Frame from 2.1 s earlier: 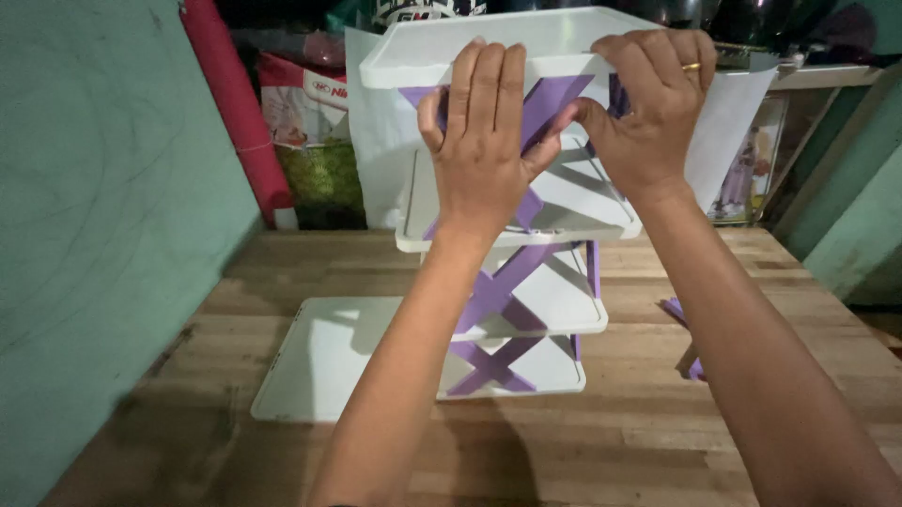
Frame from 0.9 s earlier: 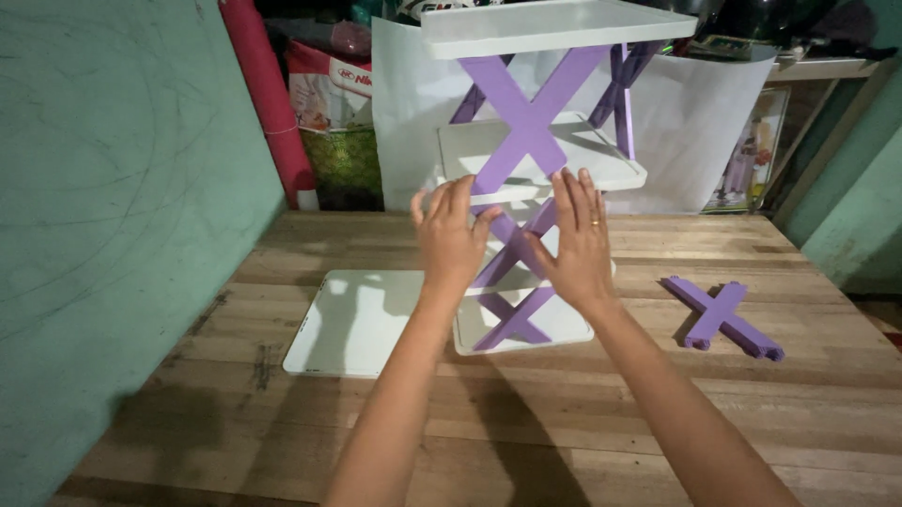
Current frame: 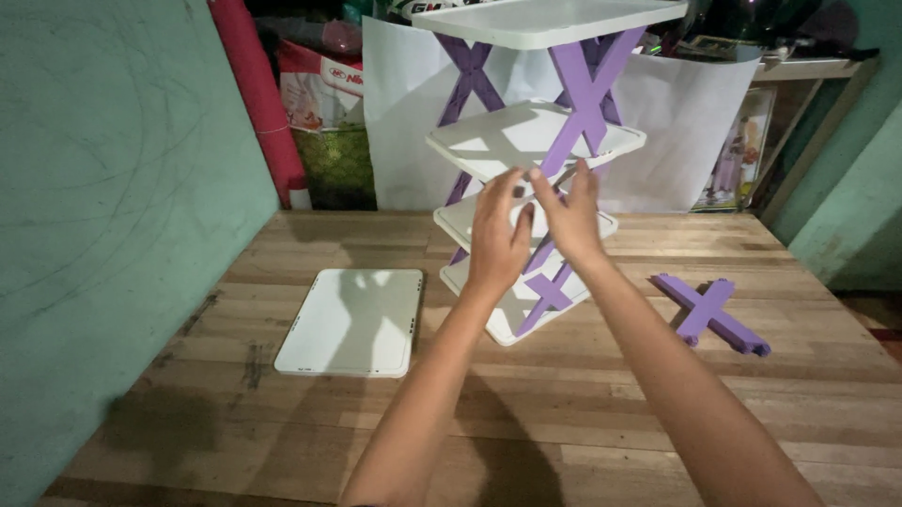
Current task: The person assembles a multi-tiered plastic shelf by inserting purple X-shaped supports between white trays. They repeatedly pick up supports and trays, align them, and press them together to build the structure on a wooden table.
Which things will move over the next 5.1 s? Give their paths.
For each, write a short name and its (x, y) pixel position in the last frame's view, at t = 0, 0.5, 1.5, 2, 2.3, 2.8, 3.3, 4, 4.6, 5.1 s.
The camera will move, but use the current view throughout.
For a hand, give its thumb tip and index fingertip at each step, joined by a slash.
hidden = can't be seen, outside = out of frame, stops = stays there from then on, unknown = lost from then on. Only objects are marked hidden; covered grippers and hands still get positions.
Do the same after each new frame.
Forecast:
white and purple tiered shelf: (533, 176) (532, 182) (537, 189) (538, 187) (537, 191) (540, 206) (543, 202) (540, 196) stops
left hand: (529, 205)/(518, 167) (453, 218)/(433, 192) (457, 259)/(451, 249) (469, 258)/(462, 262) (469, 262)/(466, 263) (469, 276)/(465, 274) (468, 280)/(463, 278) (471, 265)/(465, 266) (473, 261)/(461, 237) (477, 271)/(476, 249)
right hand: (535, 176)/(582, 157) (568, 178)/(590, 146) (604, 260)/(602, 258) (602, 256)/(602, 248) (601, 262)/(599, 267) (604, 277)/(604, 273) (603, 278)/(602, 277) (604, 267)/(604, 270) (600, 264)/(607, 251) (586, 264)/(604, 239)

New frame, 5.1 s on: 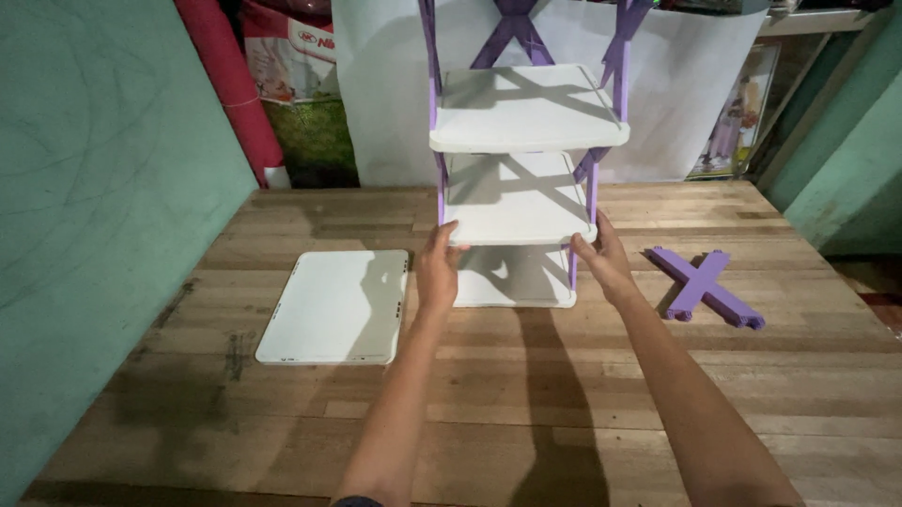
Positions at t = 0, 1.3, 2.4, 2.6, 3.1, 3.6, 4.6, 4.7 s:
white and purple tiered shelf: (520, 158) (517, 154) (520, 173) (522, 171) (522, 170) (519, 171) (502, 187) (502, 186)
left hand: (458, 247)/(456, 223) (462, 219)/(448, 198) (461, 263)/(451, 234) (461, 264)/(450, 235) (464, 263)/(452, 232) (464, 265)/(447, 236) (561, 277)/(538, 254) (562, 280)/(542, 256)
right hand: (573, 235)/(591, 209) (577, 206)/(586, 190) (574, 258)/(597, 227) (572, 257)/(597, 227) (573, 257)/(598, 228) (568, 259)/(596, 230) (533, 299)/(568, 260) (545, 305)/(576, 262)

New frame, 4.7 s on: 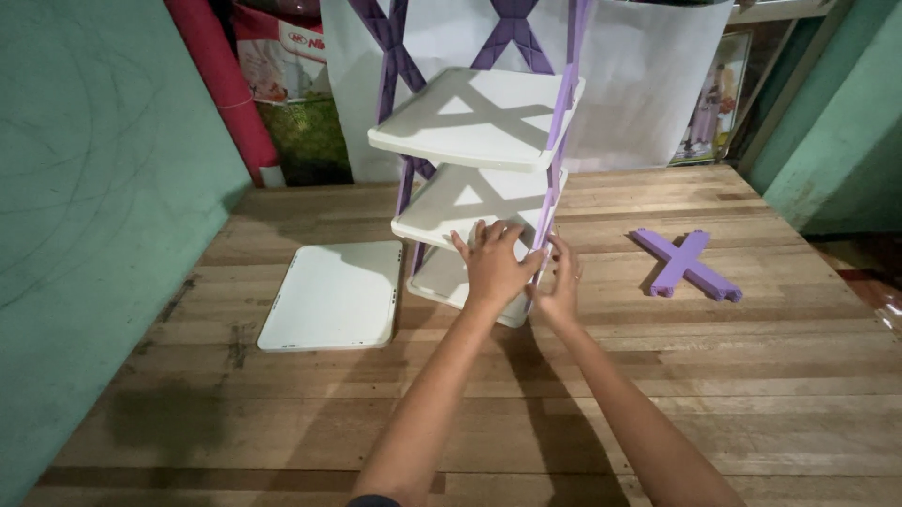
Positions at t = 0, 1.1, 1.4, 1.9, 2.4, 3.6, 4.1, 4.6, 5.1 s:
white and purple tiered shelf: (482, 169) (491, 163) (503, 157) (503, 157) (501, 160) (508, 154) stops
left hand: (541, 255)/(522, 234) (501, 254)/(499, 244) (470, 245)/(471, 233) (442, 236)/(446, 224) (441, 240)/(445, 228) (557, 287)/(565, 271) (649, 310)/(646, 292) (653, 302)/(650, 282) (647, 301)/(646, 285)
right hand: (527, 279)/(554, 238) (550, 217)/(553, 192) (538, 223)/(541, 204) (519, 234)/(520, 212) (519, 240)/(518, 212) (628, 312)/(627, 284) (719, 294)/(749, 279) (723, 297)/(737, 289) (716, 301)/(734, 288)

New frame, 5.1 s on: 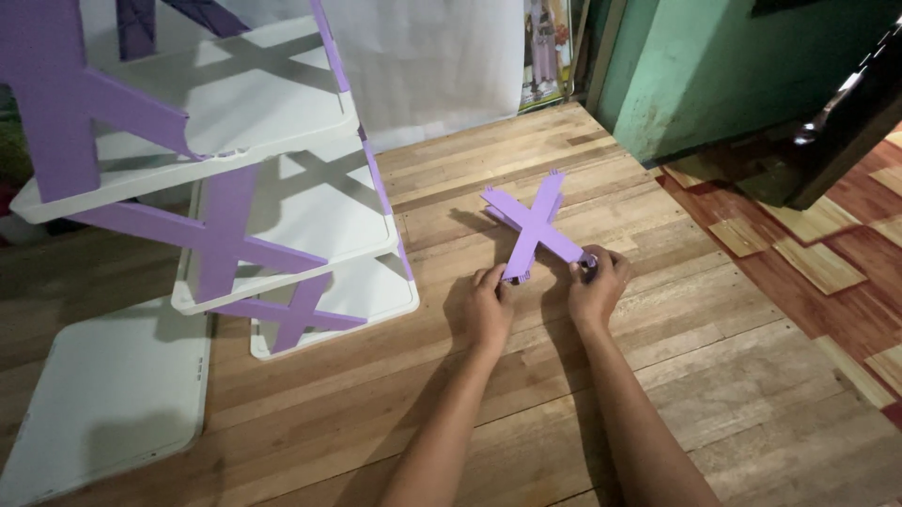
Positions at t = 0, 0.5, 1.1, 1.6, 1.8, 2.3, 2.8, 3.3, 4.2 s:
purple X-shaped support: (536, 224) (526, 224) (484, 178) (332, 53) outside outside outside outside outside
left hand: (505, 285)/(502, 267) (496, 279)/(490, 265) (428, 258)/(420, 237) (232, 206)/(216, 167) (81, 129)/(56, 84) outside outside outside outside
right hand: (572, 266)/(586, 249) (561, 270)/(578, 255) (520, 249)/(531, 233) (414, 183)/(412, 147) (309, 106)/(306, 62) outside outside outside outside

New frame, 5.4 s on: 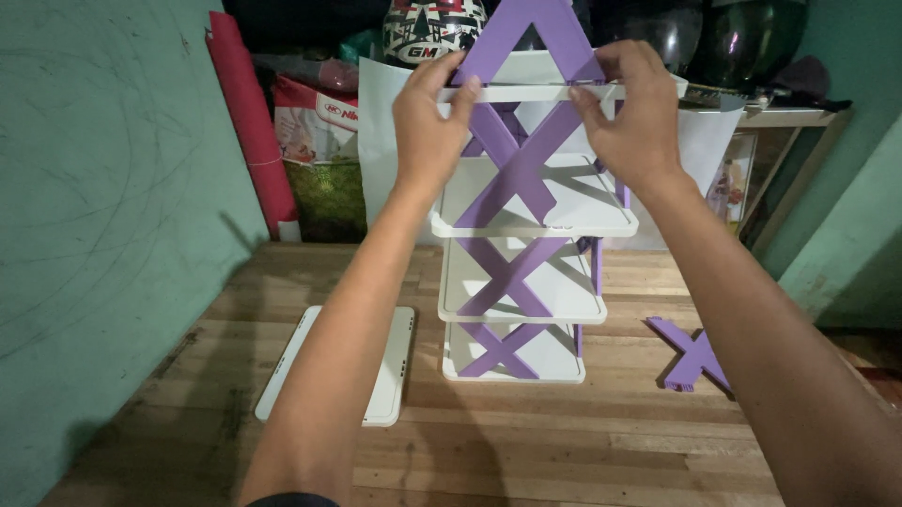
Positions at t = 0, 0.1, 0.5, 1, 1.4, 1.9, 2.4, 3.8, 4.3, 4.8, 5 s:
purple X-shaped support: (531, 11) (534, 11) (530, 20) (531, 24) (489, 53) (484, 61) (484, 60) (530, 22) (536, 39) stops
left hand: (479, 77)/(467, 46) (508, 111)/(466, 32) (509, 120)/(465, 44) (509, 113)/(465, 51) (516, 118)/(469, 54) (513, 116)/(468, 56) (513, 117)/(468, 55) (524, 51)/(490, 3) (516, 52)/(490, 9) (512, 58)/(489, 14) (512, 59)/(490, 15)
right hand: (576, 93)/(597, 59) (562, 97)/(595, 44) (518, 110)/(585, 9) (520, 108)/(582, 12) (519, 111)/(495, 21) (521, 114)/(487, 31) (519, 110)/(484, 27) (556, 155)/(587, 39) (556, 151)/(590, 53) (555, 149)/(588, 57) (560, 149)/(591, 63)

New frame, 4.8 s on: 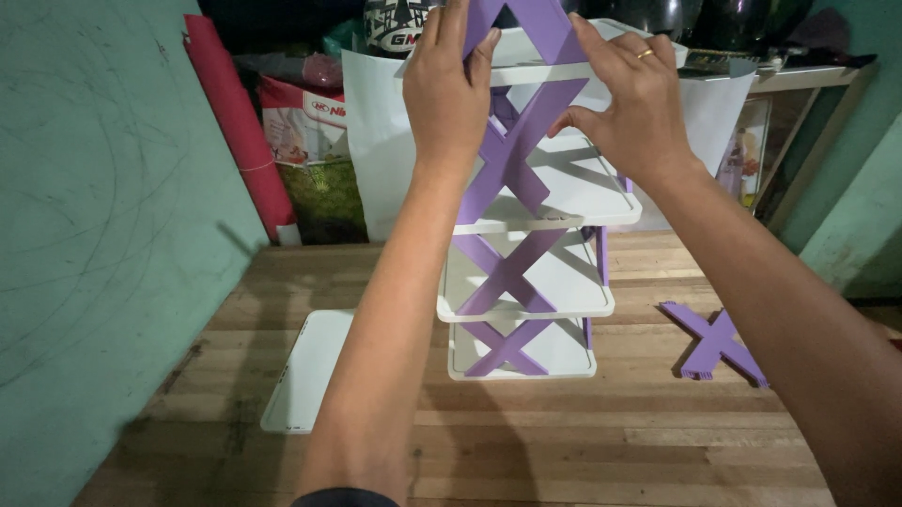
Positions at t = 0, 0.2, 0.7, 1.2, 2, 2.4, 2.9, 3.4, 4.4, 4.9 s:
purple X-shaped support: (517, 11) (521, 17) (522, 10) outside outside outside outside outside (415, 8) (414, 13)
left hand: (494, 34)/outside (495, 35)/outside (496, 32)/outside (533, 96)/(498, 33) (511, 154)/(513, 97) (480, 150)/(474, 96) (491, 148)/(466, 78) (574, 96)/(585, 61) (425, 85)/(444, 69) (444, 106)/(446, 61)
right hand: (548, 133)/(579, 28) (554, 133)/(583, 34) (550, 135)/(584, 23) (594, 116)/(618, 35) (636, 90)/(631, 59) (590, 98)/(593, 80) (617, 123)/(620, 47) (661, 115)/(649, 40) (570, 134)/(580, 55) (587, 151)/(609, 56)

